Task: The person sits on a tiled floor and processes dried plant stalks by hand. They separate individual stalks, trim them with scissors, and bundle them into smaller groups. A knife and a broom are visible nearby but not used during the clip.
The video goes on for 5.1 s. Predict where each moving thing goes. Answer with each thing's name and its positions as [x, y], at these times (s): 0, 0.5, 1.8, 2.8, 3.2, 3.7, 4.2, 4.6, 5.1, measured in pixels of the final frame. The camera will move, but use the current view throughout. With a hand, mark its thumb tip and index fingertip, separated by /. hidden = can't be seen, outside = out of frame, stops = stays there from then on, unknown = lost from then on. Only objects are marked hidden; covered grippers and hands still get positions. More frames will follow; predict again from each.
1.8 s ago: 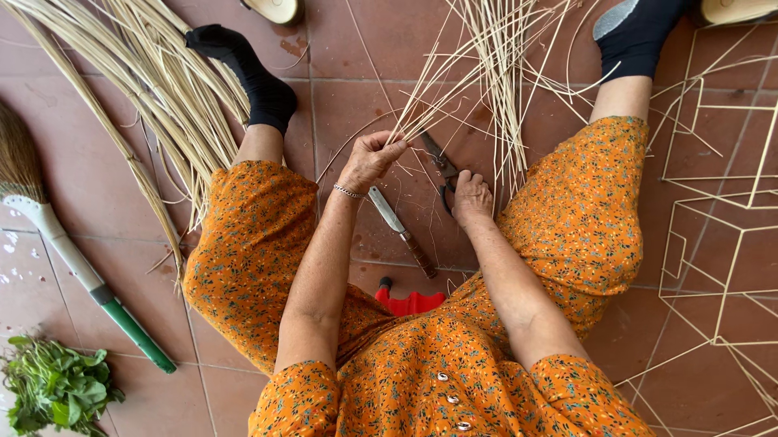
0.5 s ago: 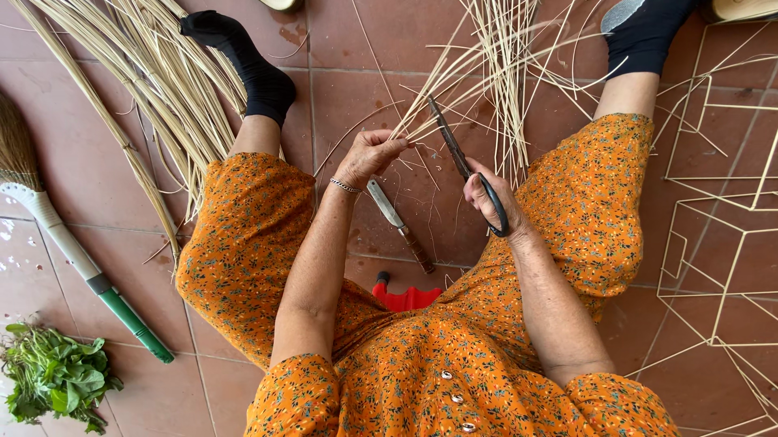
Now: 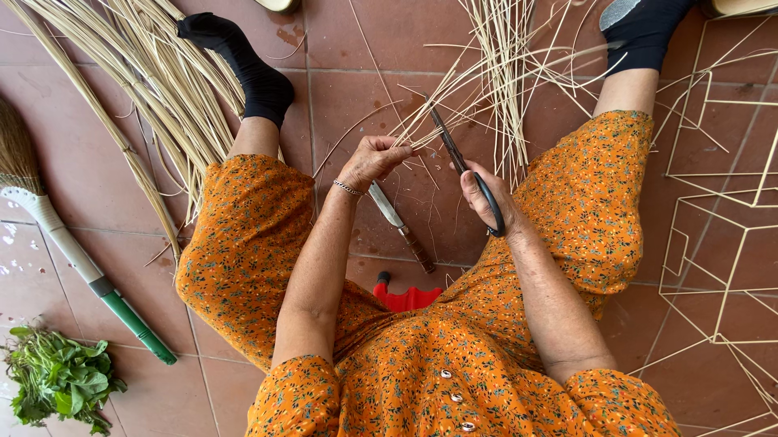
bundle of dried stalks: [401, 141] [397, 139] [414, 154] [405, 153] [405, 152] [380, 105] [350, 179] [233, 160] [281, 211]
black scissors: [463, 169] [468, 172] [467, 167] [448, 164] [445, 162] [459, 153] [459, 137] stops
left hand: [411, 149]/[414, 151] [406, 147]/[409, 152] [414, 157]/[415, 172] [410, 153]/[411, 168] [408, 154]/[408, 169] [390, 116]/[392, 113] [379, 19]/[379, 55] outside/[20, 34] [255, 208]/[273, 167]
right hand: [467, 173]/[456, 166] [460, 181]/[465, 177] [458, 179]/[463, 168] [443, 167]/[447, 177] [445, 165]/[447, 173] [449, 170]/[466, 158] [382, 243]/[395, 167] [365, 255]/[360, 228] [356, 244]/[351, 220]

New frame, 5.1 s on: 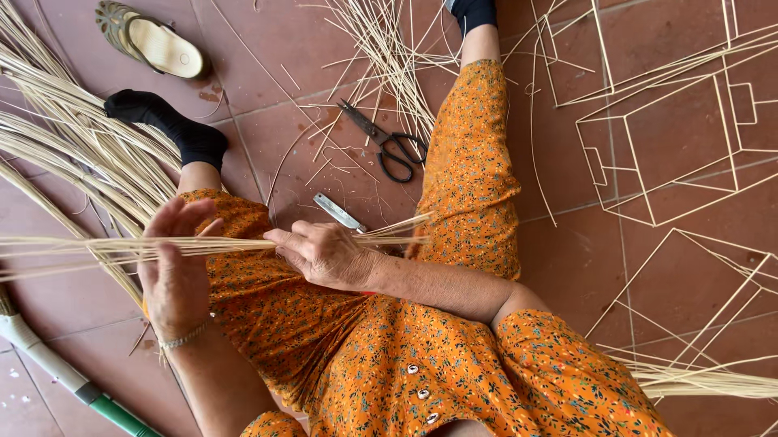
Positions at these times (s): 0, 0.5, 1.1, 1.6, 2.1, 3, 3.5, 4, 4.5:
bundle of dried stalks: [194, 245] [182, 243] [180, 239] [188, 219] [178, 206] [197, 163] [180, 180] [196, 159] [208, 143]
single thin dried stalk: hidden hidden [517, 126] [517, 126] [517, 126] [517, 126] [517, 126] [492, 108] [508, 132]
left hand: [161, 245]/[177, 212] [159, 240]/[175, 235] [198, 227]/[204, 218] [319, 201]/[318, 196] [307, 191]/[309, 188] [286, 221]/[302, 211] [225, 206]/[235, 205] [235, 207]/[249, 202] [262, 205]/[269, 203]
right hand: [283, 255]/[267, 235] [297, 229]/[269, 214] [297, 210]/[280, 198] [329, 195]/[335, 194] [328, 187]/[336, 188] [297, 230]/[289, 220] [439, 147]/[434, 141] [498, 165]/[512, 161] [509, 174]/[514, 168]

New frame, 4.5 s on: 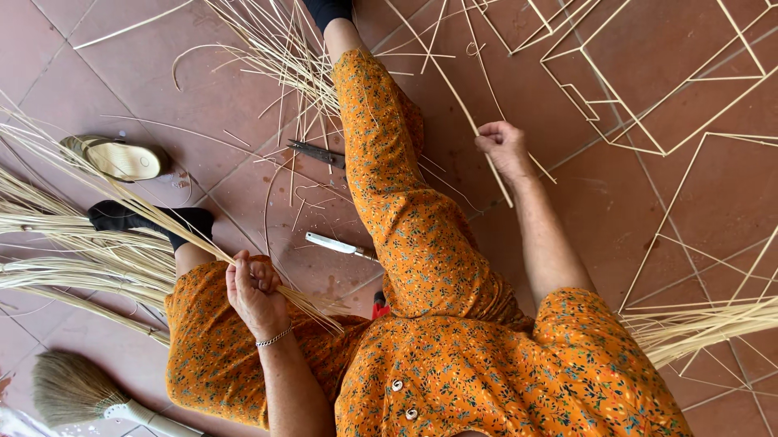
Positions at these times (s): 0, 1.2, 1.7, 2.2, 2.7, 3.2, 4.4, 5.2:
bundle of dried stalks: [170, 225] [183, 215] [206, 244] [236, 265] [244, 261] [248, 246] [220, 268] [205, 249]
single thin dried stalk: [490, 87] [422, 130] [236, 206] [293, 223] [287, 222] [267, 223] hidden hidden
single thin dried stalk: [459, 103] [432, 138] [210, 237] [250, 283] [246, 274] [236, 259] hidden hidden
left hand: [240, 261]/[245, 257] [259, 256]/[263, 251] [251, 264]/[254, 252] [231, 259]/[244, 245] [245, 253]/[254, 242] [254, 247]/[263, 235] [215, 281]/[219, 265] [243, 257]/[252, 245]
right hand: [481, 143]/[483, 135] [444, 184]/[429, 182] [281, 255]/[277, 255] [306, 270]/[307, 266] [294, 252]/[290, 254] [290, 257]/[288, 254] [343, 209]/[315, 234] [316, 260]/[311, 246]

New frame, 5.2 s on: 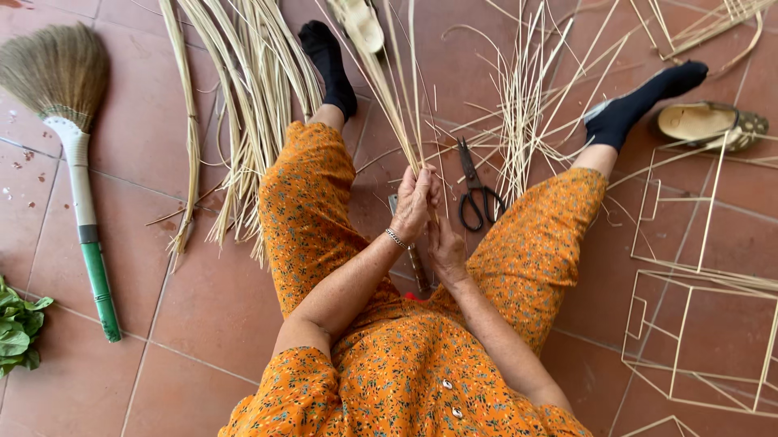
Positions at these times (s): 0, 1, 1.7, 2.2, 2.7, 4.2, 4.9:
bundle of dried stalks: [401, 127] [327, 81] [391, 111] [412, 112] [431, 122] [354, 42] [367, 19]
black scissors: [473, 183] [473, 183] [469, 202] [477, 206] [545, 178] [460, 207] [448, 216]
pile of stalk trimmings: [520, 109] [520, 109] [520, 109] [520, 109] [520, 109] [520, 109] [558, 117]
left hand: [425, 165]/[434, 167] [303, 36]/[320, 33] [406, 97]/[417, 106] [427, 110]/[436, 120] [447, 126]/[452, 135] [363, 31]/[381, 43] [364, 25]/[383, 41]
right hand: [429, 222]/[432, 211] [413, 255]/[415, 261] [474, 243]/[480, 224] [468, 205]/[481, 198] [564, 197]/[542, 162] [464, 227]/[476, 204] [531, 147]/[584, 144]

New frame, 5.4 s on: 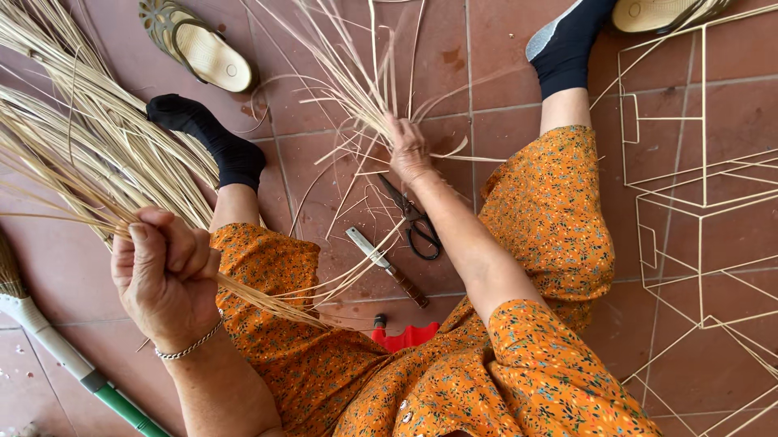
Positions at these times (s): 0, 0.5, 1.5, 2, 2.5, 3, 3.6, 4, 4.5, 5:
bundle of dried stalks: [128, 221] [129, 218] [132, 291] [134, 332] [232, 375] [196, 304] [640, 268] [603, 251] [597, 245] [587, 271]
pile of stalk trimmings: [368, 103] [381, 149] stops
long thin dried stalk: hidden [517, 141] [585, 128] [502, 149] [499, 178] stops
left hand: [131, 228]/[166, 228] [139, 226]/[171, 225] [139, 289]/[164, 275] [139, 328]/[173, 314] [141, 342]/[167, 364] outside/[12, 236] [505, 324]/[515, 291] [490, 316]/[501, 316] [431, 291]/[437, 295] [469, 327]/[475, 327]
right hand: [399, 140]/[386, 110] [453, 133]/[458, 115] [640, 192]/[640, 189] [526, 183]/[527, 187] [346, 391]/[305, 300] [379, 347]/[364, 324] [621, 279]/[607, 274] [588, 266]/[573, 263] [606, 263]/[591, 255] [565, 260]/[557, 246]

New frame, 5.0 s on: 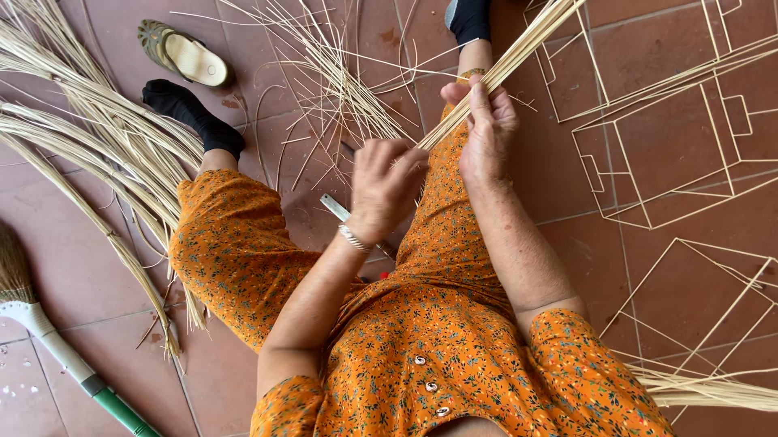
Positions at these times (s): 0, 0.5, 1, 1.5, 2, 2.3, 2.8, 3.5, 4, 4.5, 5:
bundle of dried stalks: [492, 79] [485, 70] [432, 76] [377, 64] [378, 75] [372, 86] [392, 83] [605, 23] [643, 62] [638, 75] [651, 64]
left hand: [414, 164]/[415, 153] [428, 138]/[419, 133] [398, 132]/[398, 135] [374, 117]/[370, 123] [390, 146]/[393, 150] [391, 153]/[398, 152] [398, 154]/[403, 158] [306, 161]/[307, 162] [287, 158]/[286, 162] [287, 164]/[286, 168] [283, 159]/[280, 164]
right hand: [479, 85]/[471, 78] [455, 98]/[445, 94] [411, 130]/[403, 122] [403, 135]/[401, 137] [408, 131]/[406, 133] [400, 129]/[397, 124] [415, 116]/[402, 129] [595, 43]/[584, 41] [641, 110]/[652, 93] [638, 118]/[656, 99] [631, 120]/[693, 85]

